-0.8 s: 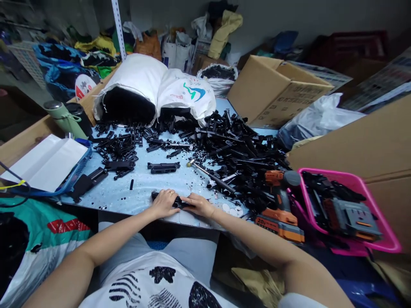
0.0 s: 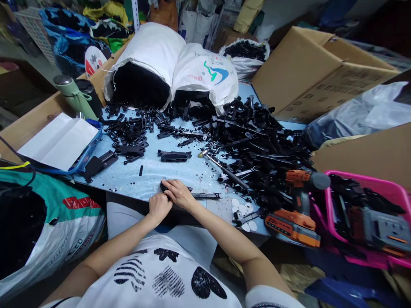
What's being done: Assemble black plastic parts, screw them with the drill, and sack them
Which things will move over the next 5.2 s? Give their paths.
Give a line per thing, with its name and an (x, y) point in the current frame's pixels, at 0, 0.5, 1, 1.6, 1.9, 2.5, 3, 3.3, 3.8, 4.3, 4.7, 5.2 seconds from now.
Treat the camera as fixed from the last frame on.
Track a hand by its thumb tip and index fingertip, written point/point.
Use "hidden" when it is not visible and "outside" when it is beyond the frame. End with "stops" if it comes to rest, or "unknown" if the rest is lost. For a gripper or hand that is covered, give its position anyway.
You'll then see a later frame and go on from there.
small brass-headed hammer: (222, 168) (222, 168) (187, 178) (200, 172) (227, 170) stops
black plastic folding stand: (173, 188) (177, 187) (176, 188) (177, 188) (181, 189) (200, 227) (179, 147) (175, 145) stops
long black plastic arm: (205, 196) (205, 196) (205, 196) (205, 196) (195, 192) (223, 205) hidden hidden hidden hidden hidden hidden
black plastic folding stand: hidden hidden hidden hidden hidden hidden hidden hidden hidden (187, 124) (173, 185) (189, 179)
short black plastic strut: hidden hidden hidden hidden hidden hidden hidden hidden (163, 138) (161, 164) (166, 173) (180, 179)
left hand: (168, 197)/(164, 200) (178, 200)/(178, 197) (187, 211)/(184, 188) (182, 199)/(185, 187) (185, 194)/(182, 184) (184, 218)/(199, 208) (173, 146)/(170, 139) (156, 127)/(152, 128) (166, 136)/(166, 129) (162, 161)/(163, 158) (168, 172)/(170, 167) (181, 182)/(184, 174)
right hand: (165, 193)/(161, 182) (200, 177)/(199, 168) (191, 187)/(193, 192) (203, 179)/(206, 184) (195, 197)/(203, 190) (210, 210)/(194, 199) (187, 107)/(193, 109) unknown

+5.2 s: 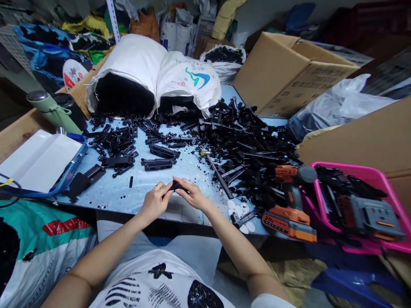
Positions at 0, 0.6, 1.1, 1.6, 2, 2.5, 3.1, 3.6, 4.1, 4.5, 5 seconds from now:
black plastic folding stand: (179, 187) (176, 199) (164, 194) (160, 194) (161, 196) (160, 196) (173, 196) (167, 193) stops
short black plastic strut: (171, 187) hidden hidden hidden hidden hidden (162, 207) (159, 202) (160, 202) hidden hidden
long black plastic arm: hidden hidden (220, 160) (197, 194) (192, 205) (194, 200) (196, 204) (196, 204) (196, 204) (187, 202) (189, 200)
left hand: (171, 191)/(174, 181) (170, 196)/(177, 186) (179, 190)/(179, 179) (182, 187)/(179, 178) (181, 211)/(180, 192) (180, 204)/(177, 194) (201, 162)/(203, 163) (151, 185)/(151, 184) (155, 192)/(158, 187) (179, 206)/(179, 190) (181, 206)/(179, 192)
right hand: (177, 190)/(172, 177) (205, 158)/(201, 154) (210, 161)/(208, 156) (192, 203)/(191, 196) (188, 208)/(189, 203) (190, 203)/(190, 199) (215, 155)/(215, 152) (195, 172)/(194, 170) (185, 194)/(183, 197) (185, 195)/(182, 193) (189, 204)/(184, 194)

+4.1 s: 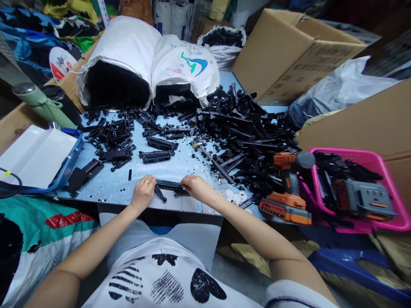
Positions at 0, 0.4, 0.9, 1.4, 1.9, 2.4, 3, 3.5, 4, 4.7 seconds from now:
black plastic folding stand: (168, 185) (169, 185) (169, 186) (186, 235) (163, 179) (159, 160) stops
long black plastic arm: (185, 193) (186, 191) (188, 189) (199, 224) hidden hidden hidden hidden hidden hidden
black plastic folding stand: hidden hidden hidden hidden hidden hidden (173, 180) (180, 178) (170, 176) (164, 184)
short black plastic strut: hidden hidden hidden hidden hidden hidden (143, 162) (164, 176) (163, 171) hidden
left hand: (154, 183)/(158, 179) (179, 196)/(178, 181) (181, 195)/(178, 183) (172, 212)/(174, 216) (169, 187)/(168, 174) (126, 137)/(126, 136) (148, 158)/(146, 149) (167, 176)/(170, 167) (162, 175)/(161, 163) (168, 185)/(175, 180)
right hand: (185, 184)/(182, 187) (184, 185)/(181, 184) (189, 193)/(183, 184) (204, 233)/(200, 220) (170, 141)/(169, 138) (181, 113)/(179, 109) (172, 185)/(170, 173) (177, 175)/(172, 162) (171, 171)/(167, 160) (186, 126)/(193, 118)

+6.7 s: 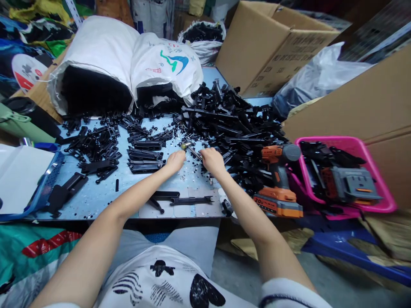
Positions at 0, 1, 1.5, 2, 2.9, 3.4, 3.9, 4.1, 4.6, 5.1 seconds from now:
black plastic folding stand: (164, 196) (163, 195) (167, 196) (166, 195) (180, 261) (168, 233) (156, 183) (153, 170) stops
long black plastic arm: (192, 201) (192, 201) (183, 202) (184, 199) (201, 258) hidden hidden hidden hidden hidden
black plastic folding stand: hidden hidden hidden hidden hidden hidden (91, 169) (107, 151) (157, 198) (168, 185)
short black plastic strut: hidden hidden hidden hidden hidden hidden hidden (106, 169) (135, 178) (158, 186)
left hand: (185, 159)/(185, 158) (149, 191)/(146, 192) (163, 201)/(164, 192) (176, 206)/(170, 195) (156, 243)/(163, 235) (156, 253)/(163, 211) (145, 173)/(148, 171) (117, 174)/(117, 172) (135, 180)/(137, 174) (157, 190)/(160, 178)
right hand: (203, 157)/(199, 155) (179, 193)/(178, 192) (179, 202)/(175, 194) (180, 207)/(175, 195) (200, 261)/(196, 237) (162, 194)/(152, 184) (102, 169)/(96, 161) (112, 158)/(112, 152) (161, 202)/(157, 190) (166, 190)/(161, 175)

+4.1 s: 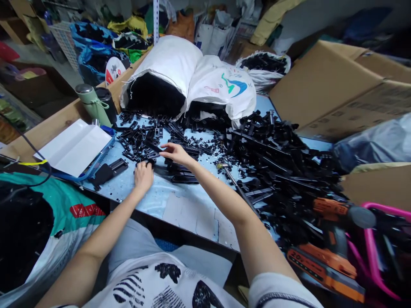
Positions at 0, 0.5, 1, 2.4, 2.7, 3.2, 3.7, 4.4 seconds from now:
black plastic folding stand: (156, 149) (187, 207) (206, 200) (184, 204) (181, 202) (178, 201) (177, 204) (182, 206)
short black plastic strut: (147, 163) (172, 181) (196, 197) hidden hidden hidden hidden hidden
long black plastic arm: hidden hidden hidden (241, 158) (212, 199) (199, 221) (196, 216) (203, 213)
left hand: (155, 172)/(155, 169) (173, 184)/(174, 178) (196, 202)/(201, 191) (189, 207)/(194, 202) (190, 210)/(195, 201) (193, 206)/(195, 199) (198, 223)/(195, 202) (204, 219)/(204, 200)
right hand: (159, 156)/(159, 150) (191, 213)/(188, 200) (203, 205)/(200, 188) (245, 164)/(241, 163) (219, 205)/(216, 201) (209, 228)/(214, 222) (207, 223)/(210, 217) (212, 219)/(216, 215)

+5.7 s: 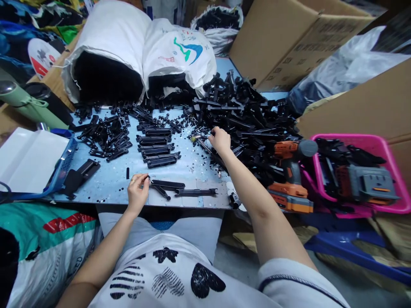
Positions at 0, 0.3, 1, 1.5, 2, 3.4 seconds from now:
black plastic folding stand: (167, 185) (169, 184) (170, 185) (175, 188) (174, 185) (201, 259)
long black plastic arm: (196, 192) (196, 192) (194, 192) (192, 191) (190, 189) (220, 267)
left hand: (148, 179)/(150, 174) (154, 185)/(156, 179) (181, 199)/(180, 180) (173, 186)/(174, 184) (172, 176)/(165, 181) (180, 257)/(197, 233)
right hand: (212, 135)/(213, 132) (194, 155)/(190, 153) (185, 193)/(183, 186) (190, 194)/(200, 189) (187, 195)/(196, 190) (185, 217)/(176, 207)

